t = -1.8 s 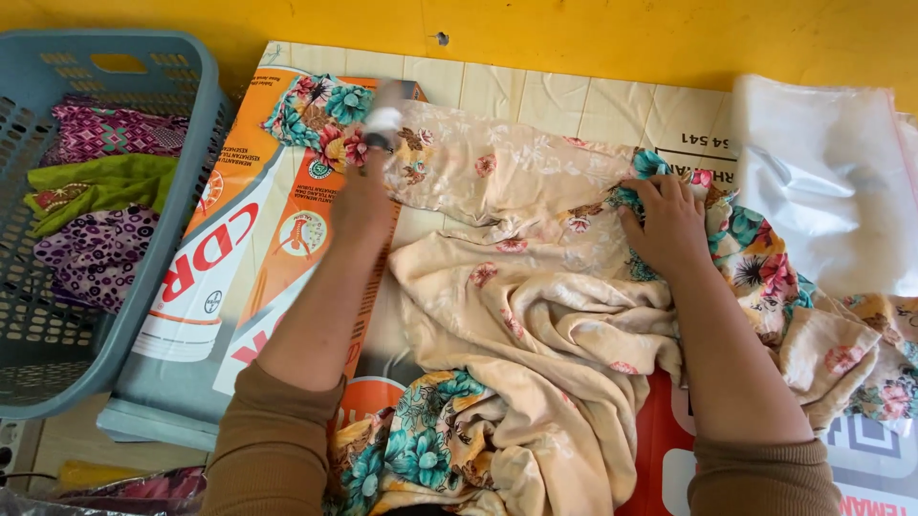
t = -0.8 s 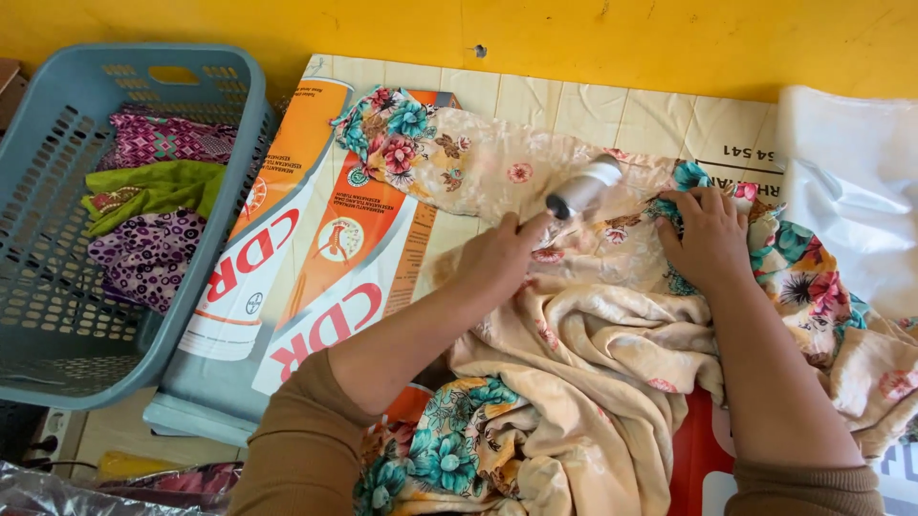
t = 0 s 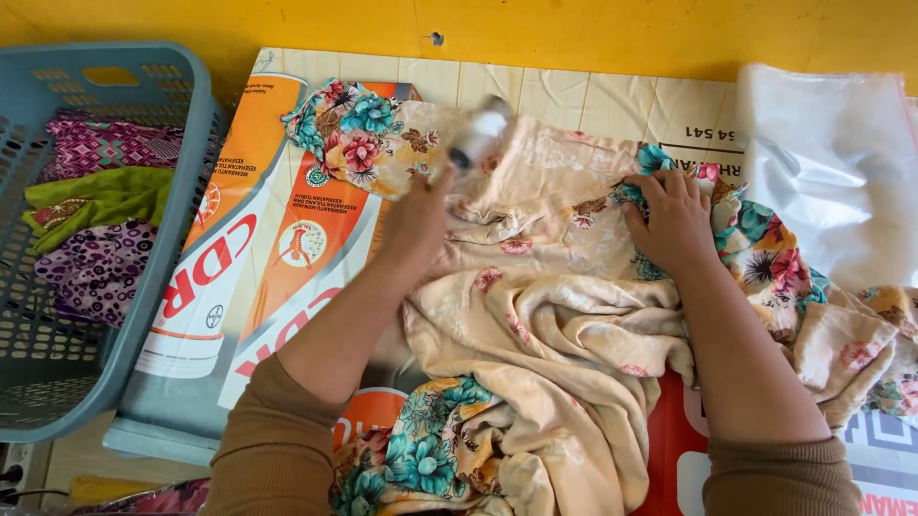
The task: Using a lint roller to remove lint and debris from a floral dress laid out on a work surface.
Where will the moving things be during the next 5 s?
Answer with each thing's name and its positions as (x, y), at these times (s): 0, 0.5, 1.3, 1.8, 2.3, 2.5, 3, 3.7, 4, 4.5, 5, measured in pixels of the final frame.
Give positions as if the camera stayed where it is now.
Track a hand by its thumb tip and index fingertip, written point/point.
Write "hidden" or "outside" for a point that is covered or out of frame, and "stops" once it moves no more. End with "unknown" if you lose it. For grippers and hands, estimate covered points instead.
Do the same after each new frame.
lint roller with gray handle: (478, 139) (523, 163) (365, 117) (456, 191) (465, 208) (349, 158) (393, 169) (328, 152) (458, 195) (463, 192) (431, 178)
left hand: (432, 209)/(450, 176) (458, 216)/(482, 190) (362, 187)/(366, 157) (416, 260)/(426, 224) (408, 263)/(422, 228) (339, 233)/(341, 199) (363, 230)/(371, 203) (323, 222)/(326, 192) (402, 247)/(411, 218) (400, 250)/(413, 217) (383, 244)/(391, 212)

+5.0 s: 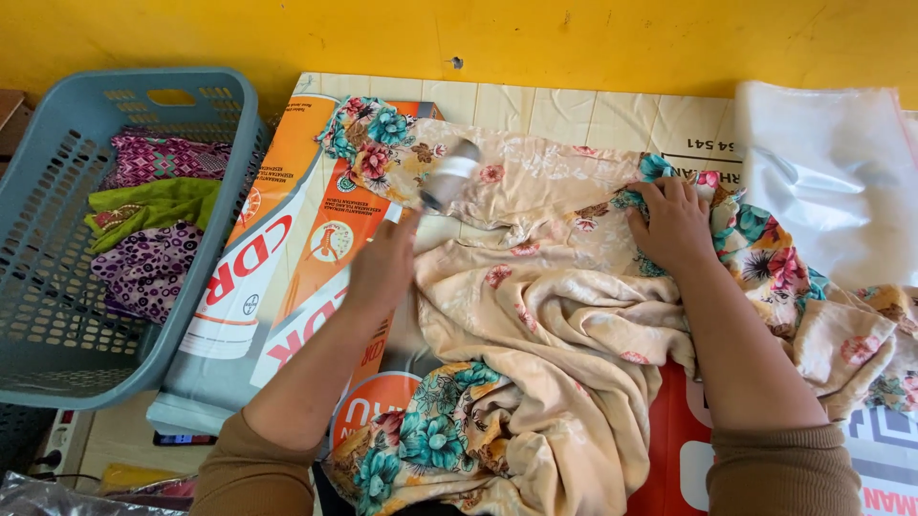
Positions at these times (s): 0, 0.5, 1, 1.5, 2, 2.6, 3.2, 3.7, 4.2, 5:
lint roller with gray handle: (448, 178) (406, 164) (324, 160) (673, 201) (869, 175) (867, 199) (867, 199) (867, 199) outside (856, 249)
beige floral dress: (552, 290) (546, 289) (545, 293) (576, 306) (547, 289) (493, 264) (495, 252) (494, 255) (479, 259) (494, 259)
left hand: (402, 240)/(410, 212) (380, 232)/(384, 204) (330, 219)/(322, 193) (558, 244)/(576, 199) (508, 227)/(470, 164) (429, 202)/(396, 155) (389, 170)/(386, 155) (386, 172)/(383, 159) (385, 172)/(382, 160) (454, 186)/(439, 149)
right hand: (632, 210)/(632, 189) (632, 211)/(631, 189) (629, 213)/(632, 184) (685, 224)/(699, 190) (765, 219)/(840, 174) (606, 190)/(642, 153) (757, 283)/(780, 248) (875, 184)/outside outside (604, 226)/(613, 201)

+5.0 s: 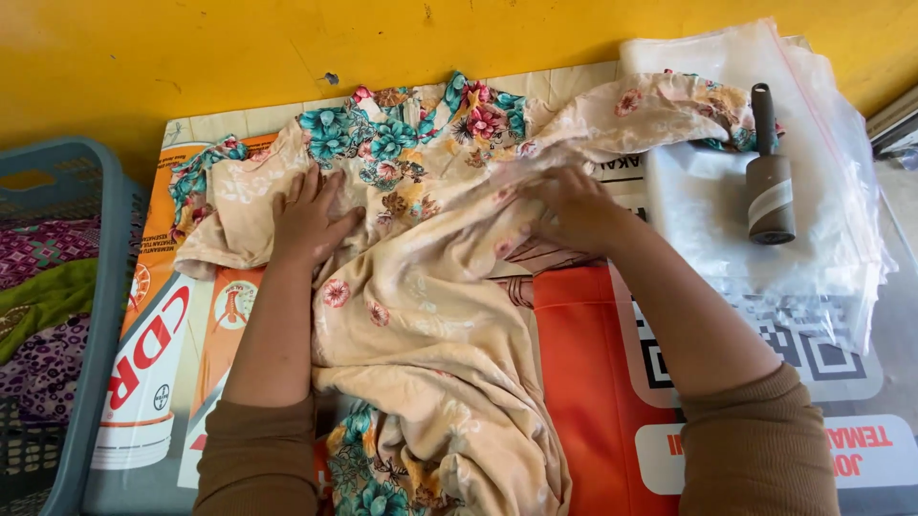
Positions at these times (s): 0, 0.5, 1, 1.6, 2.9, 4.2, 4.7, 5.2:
lint roller with gray handle: (769, 186) (769, 186) (769, 186) (769, 186) (769, 186) (755, 180) (745, 177) (467, 254)
beige floral dress: (423, 280) (434, 274) (432, 285) (465, 312) (449, 339) stops
left hand: (364, 212)/(340, 175) (322, 233)/(316, 224) (367, 450)/(343, 436) outside outside/(189, 504) unknown
right hand: (521, 223)/(527, 193) (564, 213)/(569, 189) (511, 382)/(506, 348) (589, 409)/(565, 399) outside/(630, 476) (726, 251)/(759, 200) (745, 257)/(726, 186) (463, 290)/(458, 255)

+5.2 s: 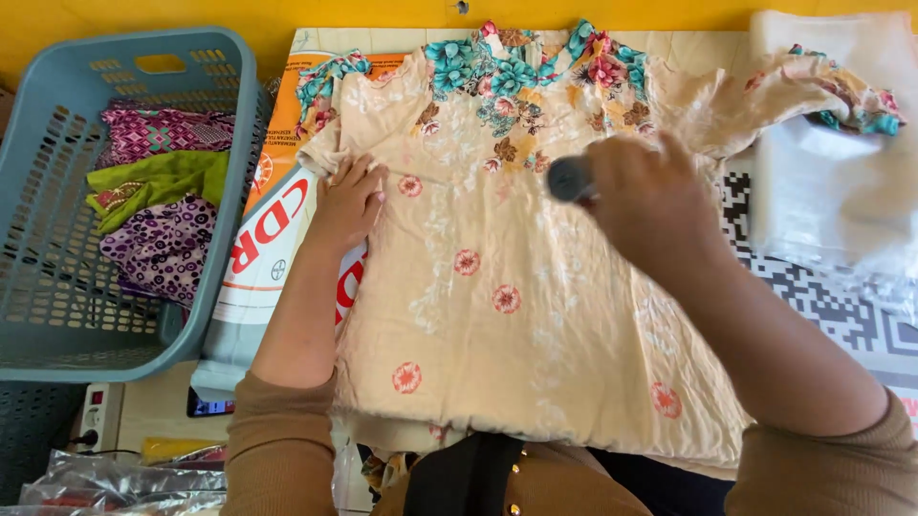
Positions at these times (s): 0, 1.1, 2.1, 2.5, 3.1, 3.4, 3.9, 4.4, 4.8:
lint roller with gray handle: (577, 178) (425, 210) (458, 83) (448, 182) (435, 150) (457, 60) (477, 43) (469, 58) (434, 203)
left hand: (380, 195)/(384, 170) (351, 192)/(376, 165) (354, 186)/(358, 155) stops
right hand: (588, 195)/(599, 156) (500, 200)/(490, 207) (522, 97)/(516, 93) (507, 148)/(495, 152) (505, 129)/(494, 133) (524, 85)/(514, 76) (531, 77)/(527, 73) (533, 88)/(523, 77) (498, 166)/(485, 172)

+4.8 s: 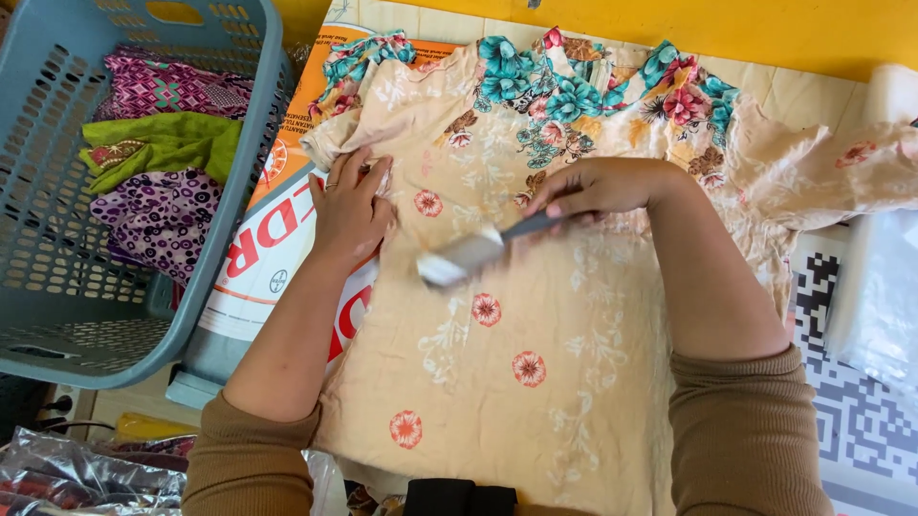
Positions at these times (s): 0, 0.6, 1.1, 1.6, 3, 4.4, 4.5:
lint roller with gray handle: (469, 254) (482, 217) (474, 239) (450, 254) (569, 165) (567, 203) (580, 275)
left hand: (377, 200)/(387, 162) (376, 199)/(386, 161) (376, 200)/(386, 161) (370, 197)/(387, 159) (366, 195)/(392, 168) (464, 247)/(460, 193) (463, 244)/(460, 193)
right hand: (547, 212)/(530, 214) (566, 186)/(548, 190) (551, 201)/(536, 201) (540, 219)/(514, 222) (664, 171)/(643, 170) (668, 200)/(654, 196) (660, 240)/(641, 237)

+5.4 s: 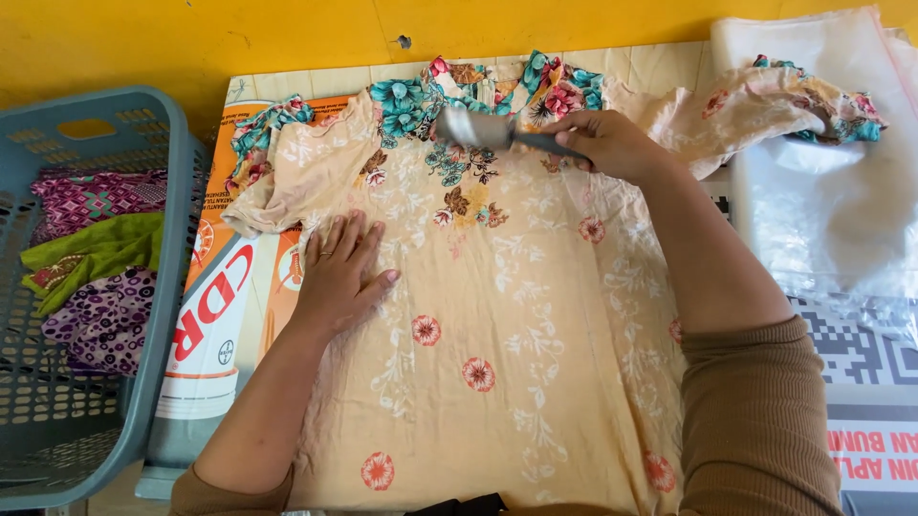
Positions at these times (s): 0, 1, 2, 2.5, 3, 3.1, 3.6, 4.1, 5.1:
lint roller with gray handle: (483, 130) (571, 80) (564, 115) (562, 150) (566, 191) (568, 108) (625, 198) (647, 220) (688, 277)
right hand: (562, 137)/(550, 128) (643, 103)/(637, 98) (647, 130)/(636, 124) (650, 140)/(645, 135) (655, 154)/(644, 156) (651, 118)/(647, 112) (725, 148)/(732, 149) (748, 173)/(764, 177) (770, 206)/(772, 205)

